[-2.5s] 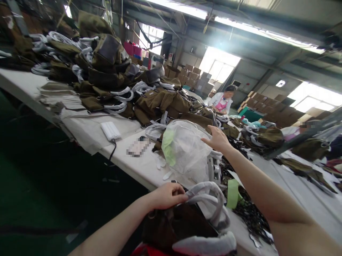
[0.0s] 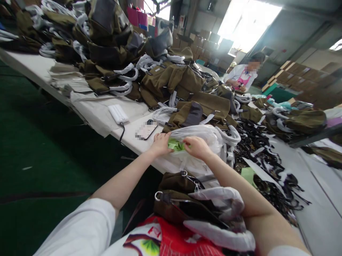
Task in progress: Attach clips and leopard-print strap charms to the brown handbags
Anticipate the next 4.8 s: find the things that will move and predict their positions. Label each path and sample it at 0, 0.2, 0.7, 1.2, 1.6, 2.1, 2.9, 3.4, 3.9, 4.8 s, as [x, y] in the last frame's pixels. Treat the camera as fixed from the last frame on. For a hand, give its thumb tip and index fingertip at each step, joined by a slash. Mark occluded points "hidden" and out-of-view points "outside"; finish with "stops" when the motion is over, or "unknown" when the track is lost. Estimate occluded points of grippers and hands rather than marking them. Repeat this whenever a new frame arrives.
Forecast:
brown handbag with white-wrapped handles: [184, 199] [184, 199] [190, 206] [191, 207] [193, 207] [195, 208] [196, 208] [196, 210] [197, 206] [183, 203]
small green tag: hidden hidden hidden hidden hidden [187, 146] hidden hidden [207, 138] hidden
left hand: [173, 150]/[171, 133] [169, 153]/[169, 136] [190, 214]/[190, 205] [188, 213]/[186, 207] [183, 210]/[187, 220] [183, 222]/[191, 202] [185, 224]/[191, 208] [184, 223]/[191, 210] [182, 219]/[191, 200] [179, 211]/[192, 197]
right hand: [189, 147]/[186, 143] [185, 150]/[183, 148] [178, 150]/[176, 152] [179, 156]/[180, 159] [179, 156]/[178, 157] [192, 146]/[189, 146] [181, 169]/[180, 169] [174, 169]/[177, 168] [211, 147]/[205, 145] [185, 204]/[180, 202]

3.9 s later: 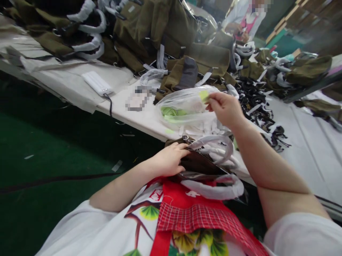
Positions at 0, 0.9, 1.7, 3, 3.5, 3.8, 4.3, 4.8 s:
brown handbag with white-wrapped handles: [197, 161] [185, 161] [192, 163] [190, 168] [190, 164] [191, 168] [179, 160] [194, 167]
left hand: [184, 170]/[191, 156] [181, 165]/[192, 154] [184, 165]/[198, 155] [185, 161]/[187, 161] [181, 161]/[184, 162] [188, 172]/[191, 174] [183, 154]/[182, 154] [193, 157]/[190, 160]
right hand: [208, 105]/[202, 104] [186, 160]/[182, 160] [191, 160]/[189, 163] [194, 165]/[191, 167] [202, 154]/[199, 137] [197, 167]/[195, 170] [188, 157]/[190, 165] [233, 151]/[233, 147]

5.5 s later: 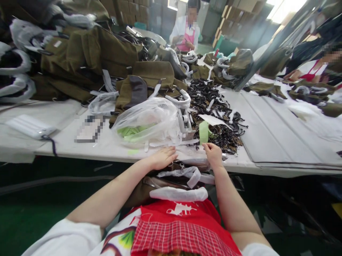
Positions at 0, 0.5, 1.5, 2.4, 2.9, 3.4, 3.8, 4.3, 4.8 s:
brown handbag with white-wrapped handles: [163, 182] [163, 182] [148, 187] [147, 187] [148, 185] stops
leopard-print strap charm: [198, 146] [219, 147] [152, 170] [140, 189] [142, 191] [144, 186] [147, 188] [150, 185] [146, 185]
left hand: [177, 156]/[176, 153] [176, 151]/[173, 135] [147, 168]/[145, 163] [135, 192]/[135, 191] [135, 191]/[141, 191] [139, 185]/[143, 187] [145, 195]/[146, 196] [148, 186]/[148, 185] [144, 183]/[143, 192]
right hand: [204, 143]/[203, 147] [222, 138]/[220, 140] [155, 170]/[156, 174] [146, 198]/[146, 202] [144, 196]/[147, 197] [147, 190]/[146, 195] [150, 188]/[152, 196] [152, 185]/[156, 195] [154, 195]/[162, 200]

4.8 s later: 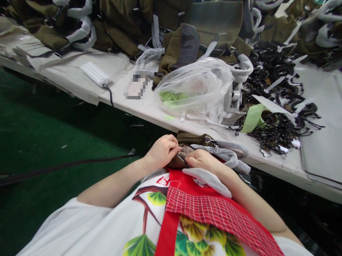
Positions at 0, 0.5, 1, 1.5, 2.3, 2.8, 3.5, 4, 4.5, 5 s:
brown handbag with white-wrapped handles: [183, 151] [183, 151] [183, 151] [185, 150] [186, 150] [196, 148] [193, 153] [218, 143] [220, 142] [207, 153]
leopard-print strap charm: [181, 150] [181, 150] [180, 155] [179, 153] [180, 143] [200, 140] [198, 146] [202, 147] [207, 148] [212, 149]
coiled dark shoulder strap: hidden hidden hidden hidden hidden hidden hidden hidden [270, 89] [298, 48]
left hand: [180, 147]/[178, 154] [180, 148]/[178, 155] [172, 152]/[179, 156] [175, 150]/[175, 156] [179, 133]/[177, 137] [189, 134]/[192, 131] [205, 103]/[205, 114] [278, 87]/[268, 88] [270, 96]/[267, 91] [307, 55]/[293, 55]
right hand: [187, 161]/[195, 167] [186, 161]/[193, 168] [183, 160]/[187, 170] [180, 158]/[183, 165] [181, 142]/[179, 146] [212, 134]/[203, 138] [212, 141]/[203, 147] [221, 143]/[209, 147] [230, 142]/[215, 146] [224, 147]/[213, 151]

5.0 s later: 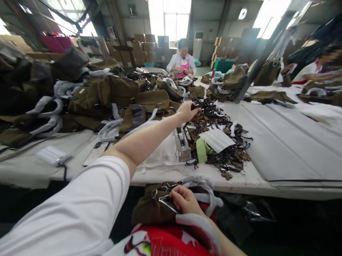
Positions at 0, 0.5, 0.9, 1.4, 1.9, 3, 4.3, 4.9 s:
brown handbag with white-wrapped handles: [160, 205] [157, 212] [158, 213] [152, 214] [144, 211] [148, 212] [151, 212] [151, 212]
leopard-print strap charm: [165, 197] [163, 202] [161, 204] [157, 203] [150, 204] [149, 195] [158, 199] [158, 198]
coiled dark shoulder strap: [194, 106] [183, 119] [168, 137] [164, 169] [162, 171] [158, 172] stops
right hand: [172, 191]/[171, 198] [169, 196]/[170, 203] [168, 199]/[168, 205] [162, 199]/[164, 205] [152, 200]/[155, 206] [149, 197]/[152, 200] [159, 200]/[161, 200] [160, 199]/[160, 200]

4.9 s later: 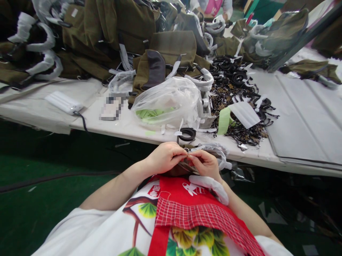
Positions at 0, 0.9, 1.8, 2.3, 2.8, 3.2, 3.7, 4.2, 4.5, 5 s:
brown handbag with white-wrapped handles: [181, 166] [184, 164] [182, 162] [179, 162] [181, 167] [180, 167] [179, 166] [172, 163] [168, 160] [167, 161]
coiled dark shoulder strap: [187, 134] [187, 134] [196, 133] [185, 164] hidden hidden hidden hidden hidden hidden
left hand: [184, 157]/[188, 160] [185, 155]/[186, 160] [173, 160]/[169, 145] [172, 151]/[173, 152] [171, 164]/[175, 156] [186, 171]/[182, 162] [176, 152]/[174, 151] [151, 151]/[154, 151] [155, 147]/[154, 145] unknown
right hand: [190, 157]/[188, 158] [189, 154]/[188, 157] [204, 139]/[198, 135] [195, 171]/[191, 170] unknown

